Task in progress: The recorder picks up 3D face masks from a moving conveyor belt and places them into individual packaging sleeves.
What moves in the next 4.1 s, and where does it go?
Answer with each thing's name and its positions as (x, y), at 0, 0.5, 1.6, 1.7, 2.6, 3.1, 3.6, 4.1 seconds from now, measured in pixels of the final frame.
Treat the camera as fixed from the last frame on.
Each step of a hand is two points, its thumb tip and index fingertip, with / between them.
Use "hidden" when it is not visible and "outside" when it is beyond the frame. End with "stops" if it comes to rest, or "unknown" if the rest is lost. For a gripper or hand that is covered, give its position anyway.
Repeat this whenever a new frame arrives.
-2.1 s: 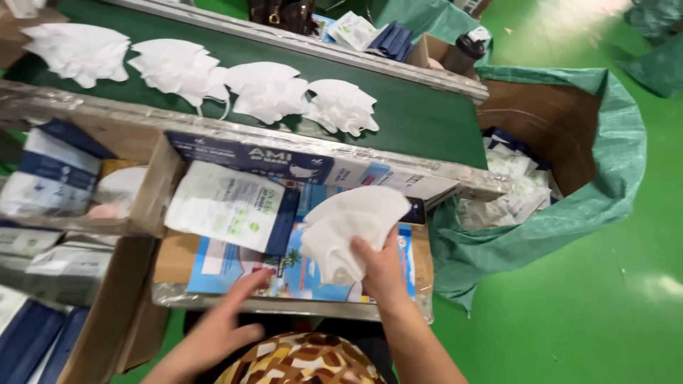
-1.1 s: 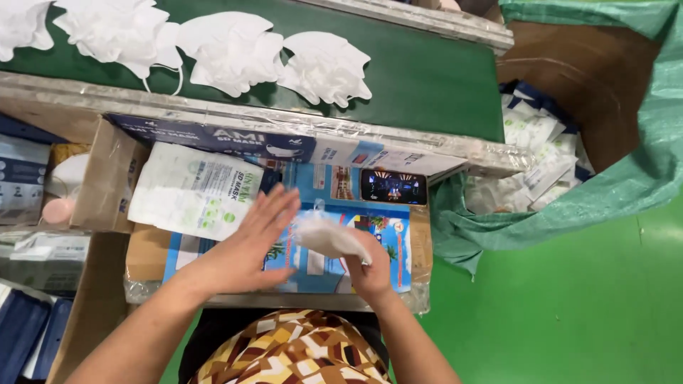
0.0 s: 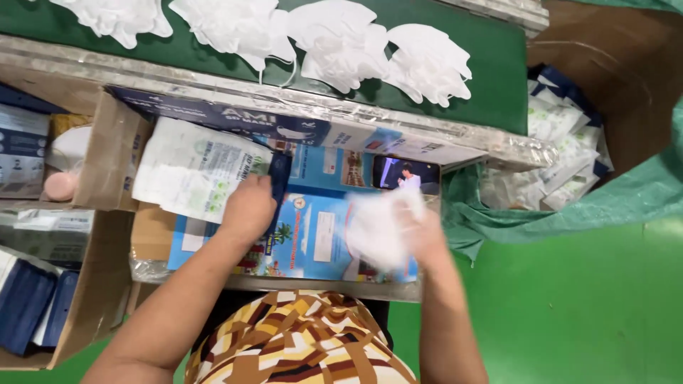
stack of white masks: (381, 226) (310, 234) hidden hidden hidden hidden hidden hidden
stack of white masks: (429, 64) (429, 64) (429, 64) (429, 64) (454, 61) (395, 178) (329, 228) (401, 233)
white and navy mask sleeve: (211, 173) (279, 179) (317, 246) (322, 242) (635, 101) hidden hidden hidden
left hand: (269, 198)/(268, 184) (299, 213)/(294, 204) (333, 213)/(328, 208) (341, 219)/(332, 214) (471, 108)/(472, 50) (380, 194)/(382, 163) (314, 245)/(335, 191) (267, 201)/(264, 187)
right hand: (394, 213)/(390, 216) (326, 244)/(326, 229) (349, 234)/(351, 207) (346, 231)/(345, 215) (441, 216)/(429, 203) (419, 202)/(415, 178) (321, 239)/(340, 203) (382, 235)/(384, 230)

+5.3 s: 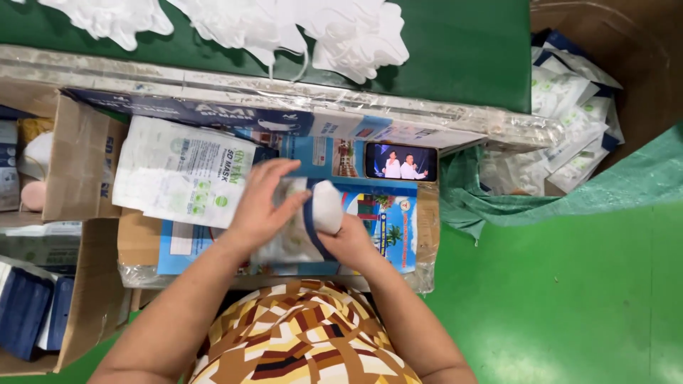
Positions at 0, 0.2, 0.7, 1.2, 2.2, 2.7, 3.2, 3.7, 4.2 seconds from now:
stack of white masks: (354, 36) (354, 36) (354, 36) (432, 37) (324, 201) (323, 216) (336, 194) (319, 208) (310, 209)
white and navy mask sleeve: (288, 222) (300, 235) (318, 244) (523, 139) hidden hidden hidden hidden hidden
white and navy mask sleeve: (190, 173) (190, 173) (190, 173) (190, 173) (190, 173) (190, 173) (182, 165) (266, 172) (286, 246)
left hand: (305, 194)/(301, 185) (309, 195)/(305, 194) (328, 211)/(328, 202) (439, 79)/(430, 24) (308, 230)/(322, 165) (301, 222)/(317, 183) (249, 185)/(244, 176) (285, 215)/(279, 213) (289, 192)/(284, 192)
right hand: (315, 231)/(311, 218) (325, 231)/(318, 218) (333, 214)/(332, 202) (474, 194)/(455, 180) (327, 219)/(341, 188) (317, 225)/(314, 208) (343, 211)/(342, 196) (314, 208)/(319, 196) (309, 232)/(302, 218)

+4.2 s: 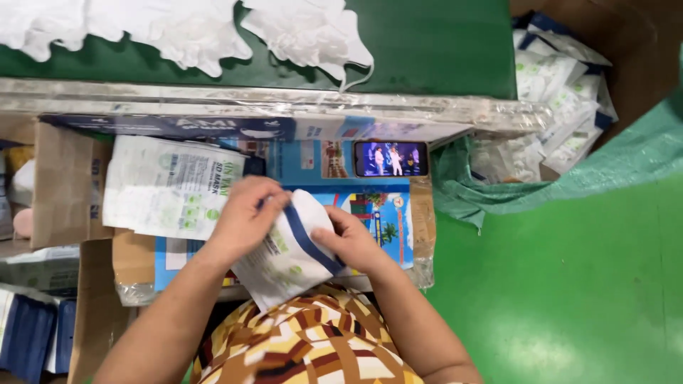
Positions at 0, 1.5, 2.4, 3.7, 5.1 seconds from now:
stack of white masks: (309, 34) (338, 133) (315, 216) (306, 261) hidden
white and navy mask sleeve: (179, 187) (179, 187) (179, 187) (225, 188) (295, 218)
left hand: (288, 198)/(282, 198) (318, 148)/(326, 123) (301, 230)/(313, 185) (273, 199)/(265, 202) (285, 187)/(283, 185)
right hand: (311, 237)/(303, 223) (391, 175)/(383, 152) (305, 226)/(307, 203) (330, 255)/(323, 246) (309, 251)/(309, 223)

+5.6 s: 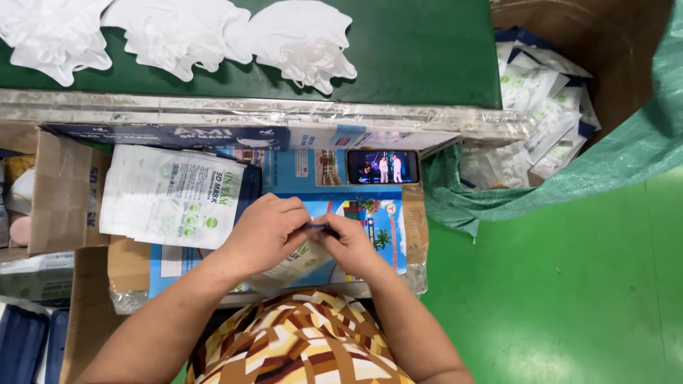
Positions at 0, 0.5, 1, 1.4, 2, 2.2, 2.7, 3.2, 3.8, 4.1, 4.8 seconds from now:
stack of white masks: (302, 42) (311, 23) (341, 177) (310, 209) (442, 282) (337, 203) (288, 240) (250, 217) hidden hidden hidden
stack of white masks: (179, 34) (179, 34) (179, 34) (179, 34) (179, 34) (179, 34) (179, 34) (179, 34) (179, 34) (179, 34) (294, 21)
white and navy mask sleeve: (290, 259) (503, 51) hidden hidden hidden hidden hidden hidden hidden hidden hidden
white and navy mask sleeve: (179, 197) (179, 197) (179, 197) (179, 197) (179, 188) (180, 194) (235, 210) (202, 218) (212, 246) (275, 271) (494, 77)
left hand: (308, 234)/(306, 227) (332, 76)/(321, 25) (309, 188)/(303, 147) (301, 239)/(312, 177) (250, 211)/(246, 191) (252, 215)/(247, 199) (276, 237)/(265, 231) (235, 225)/(223, 206) (214, 213)/(213, 213) (281, 257)/(279, 246) (343, 65)/(306, 12)
right hand: (323, 233)/(317, 228) (377, 200)/(366, 189) (356, 189)/(362, 165) (304, 236)/(325, 194) (362, 222)/(354, 217) (346, 211)/(346, 204) (296, 245)/(295, 225) (260, 246)/(256, 230) (263, 270)/(258, 249) (297, 253)/(294, 237) (345, 219)/(336, 212)

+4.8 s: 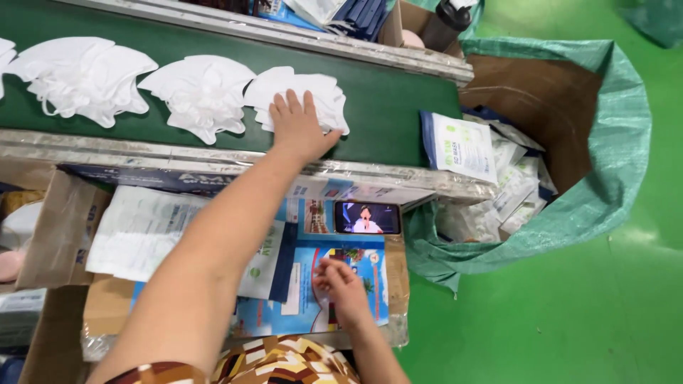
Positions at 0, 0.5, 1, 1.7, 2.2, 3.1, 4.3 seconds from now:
stack of white masks: (299, 99) (329, 219) (312, 265) (317, 283) (353, 275) (330, 278) hidden
white and navy mask sleeve: (261, 259) (261, 259) (261, 259) (261, 259) (242, 265) (286, 259) (287, 305)
left hand: (333, 130)/(304, 87) (302, 225)/(310, 205) (298, 289)/(313, 237) (299, 282)/(323, 252) (289, 287)/(288, 262) (302, 286)/(291, 282) (308, 286)/(300, 280)
right hand: (332, 268)/(324, 261) (367, 243)/(355, 218) (307, 287)/(328, 248) (305, 293)/(312, 268) (372, 270)/(370, 264) (321, 274)/(326, 266) (314, 290)/(311, 286)

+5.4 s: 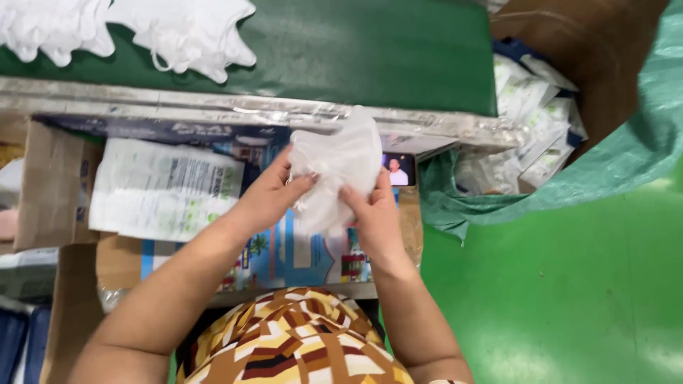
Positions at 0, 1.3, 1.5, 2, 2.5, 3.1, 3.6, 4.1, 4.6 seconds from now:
stack of white masks: (335, 171) (342, 228) (440, 262) (336, 224) (328, 226) (309, 234) (298, 240) stops
left hand: (311, 182)/(314, 155) (284, 231)/(282, 178) (257, 208)/(247, 170) (290, 237)/(301, 202) (276, 221)/(284, 197) (268, 215)/(297, 211) (258, 205)/(288, 204) stops
right hand: (357, 189)/(362, 164) (366, 244)/(355, 227) (352, 249)/(344, 228) (362, 208)/(351, 202) (357, 207)/(341, 203) (316, 260)/(287, 246) (306, 269)/(284, 251) stops

